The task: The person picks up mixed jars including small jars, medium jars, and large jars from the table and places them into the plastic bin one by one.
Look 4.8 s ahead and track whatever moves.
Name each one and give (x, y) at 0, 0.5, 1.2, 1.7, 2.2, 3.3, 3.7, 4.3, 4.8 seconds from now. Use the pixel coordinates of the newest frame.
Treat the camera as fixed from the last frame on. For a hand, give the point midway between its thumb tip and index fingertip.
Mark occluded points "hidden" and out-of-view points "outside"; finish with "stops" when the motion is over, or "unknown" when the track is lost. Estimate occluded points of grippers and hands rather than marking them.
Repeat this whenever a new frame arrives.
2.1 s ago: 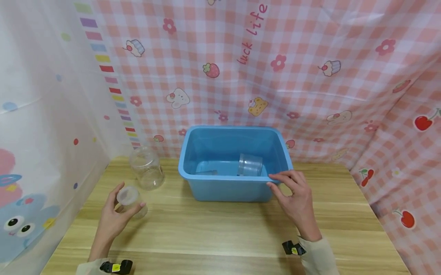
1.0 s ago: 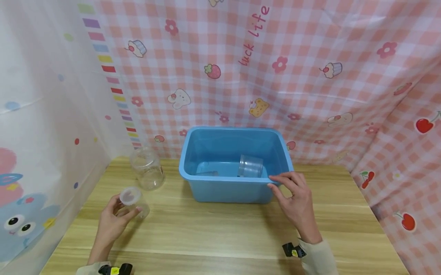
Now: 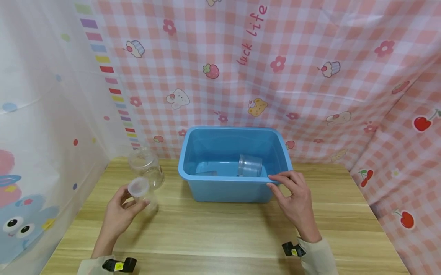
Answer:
slim clear plastic jar with frosted lid: (143, 196) (144, 189) (145, 177) (148, 169) (150, 161) (176, 147) (190, 145) (201, 151) (226, 169)
left hand: (147, 190) (150, 183) (150, 173) (152, 165) (154, 159) (178, 145) (192, 143) (202, 146) (193, 146)

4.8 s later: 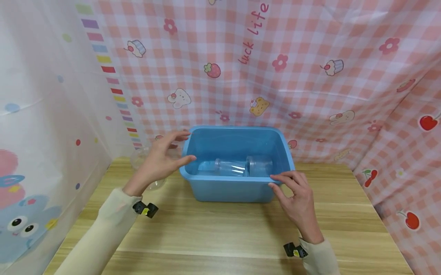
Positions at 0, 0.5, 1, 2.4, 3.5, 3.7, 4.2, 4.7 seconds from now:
left hand: (194, 145) (178, 141) (161, 140) (141, 155) (147, 164) (147, 164) (147, 164) (149, 161)

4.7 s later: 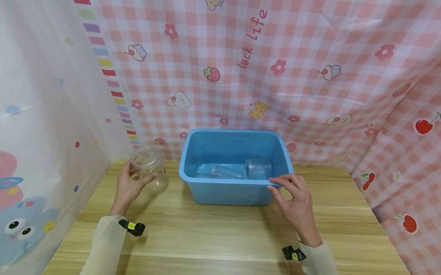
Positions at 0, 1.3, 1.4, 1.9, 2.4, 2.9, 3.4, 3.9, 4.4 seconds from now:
large wide clear plastic jar with red label: (150, 170) (153, 155) (153, 153) (155, 145) (161, 137) (173, 133) (186, 131) (200, 133) (231, 158)
left hand: (148, 163) (153, 151) (153, 149) (156, 143) (162, 136) (174, 133) (188, 132) (199, 133) (201, 132)

